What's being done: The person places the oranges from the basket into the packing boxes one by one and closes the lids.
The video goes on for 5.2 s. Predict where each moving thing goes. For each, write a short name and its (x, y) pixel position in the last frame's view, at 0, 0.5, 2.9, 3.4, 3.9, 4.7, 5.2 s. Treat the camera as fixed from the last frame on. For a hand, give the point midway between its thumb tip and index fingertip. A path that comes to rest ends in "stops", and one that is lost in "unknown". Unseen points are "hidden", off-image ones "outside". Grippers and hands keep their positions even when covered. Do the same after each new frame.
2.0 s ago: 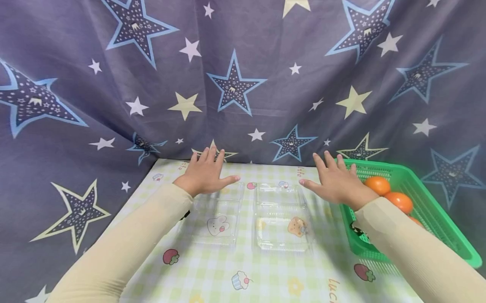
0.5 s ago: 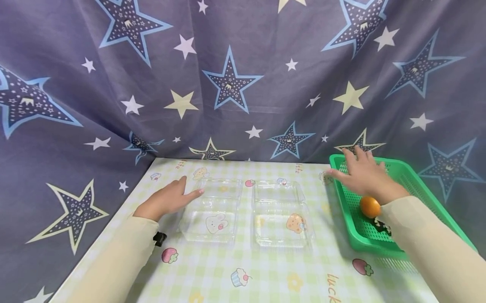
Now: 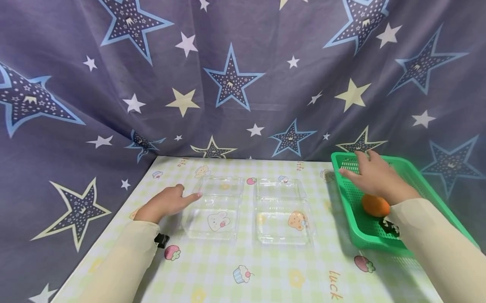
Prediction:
yellowish orange with green stem spot: (376, 205) (376, 205) hidden hidden (368, 193) (363, 187) (363, 181)
left hand: (188, 192) (185, 205) (180, 215) stops
right hand: (341, 159) (348, 168) unknown

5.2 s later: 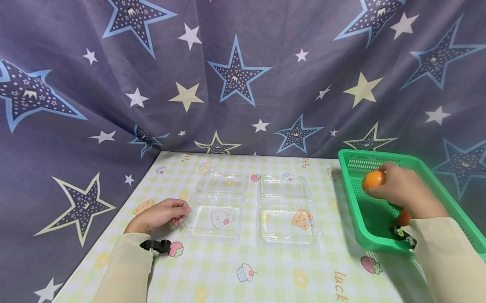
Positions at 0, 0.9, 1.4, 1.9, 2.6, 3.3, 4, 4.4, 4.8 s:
yellowish orange with green stem spot: (374, 182) (364, 172) (355, 171) (345, 169) (323, 168) (301, 173) (279, 182) (267, 183) (254, 182)
right hand: (363, 181) (352, 171) (342, 170) (332, 168) (314, 166) (294, 170) (269, 180) (258, 180) (247, 179)

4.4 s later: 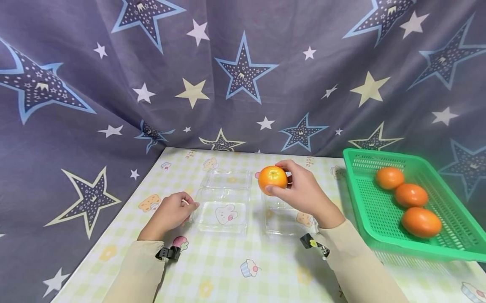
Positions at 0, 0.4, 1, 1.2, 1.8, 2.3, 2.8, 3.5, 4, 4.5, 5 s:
yellowish orange with green stem spot: (273, 180) (260, 179) (241, 183) (236, 186) (229, 194) (223, 201) (220, 205) (217, 209) (214, 210) stops
right hand: (264, 177) (253, 176) (231, 179) (227, 182) (221, 191) (214, 197) (213, 201) (210, 204) (208, 206) stops

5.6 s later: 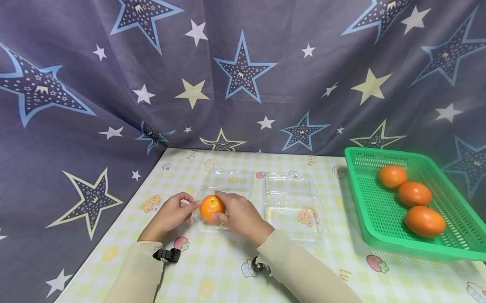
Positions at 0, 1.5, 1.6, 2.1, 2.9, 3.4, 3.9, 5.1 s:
right hand: (208, 202) (228, 186) (231, 185) (245, 181) (265, 173) (278, 169) (296, 163) (333, 156)

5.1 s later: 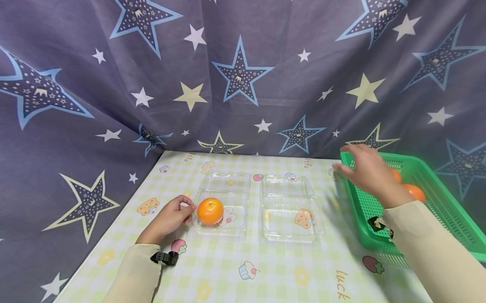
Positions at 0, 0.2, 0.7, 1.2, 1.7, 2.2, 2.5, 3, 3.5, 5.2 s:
reddish orange: (394, 176) hidden hidden hidden (383, 175) (382, 176) (382, 176) (380, 176) (378, 177) hidden
right hand: (329, 158) (333, 158) (343, 161) (355, 163) (367, 170) (370, 175) (371, 174) unknown

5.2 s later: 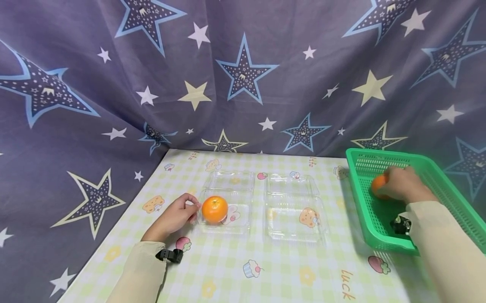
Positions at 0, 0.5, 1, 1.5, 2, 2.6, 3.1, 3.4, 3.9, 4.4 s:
reddish orange: hidden hidden (382, 182) (385, 173) (386, 166) (387, 158) (382, 153) (377, 151) (367, 149) (360, 149)

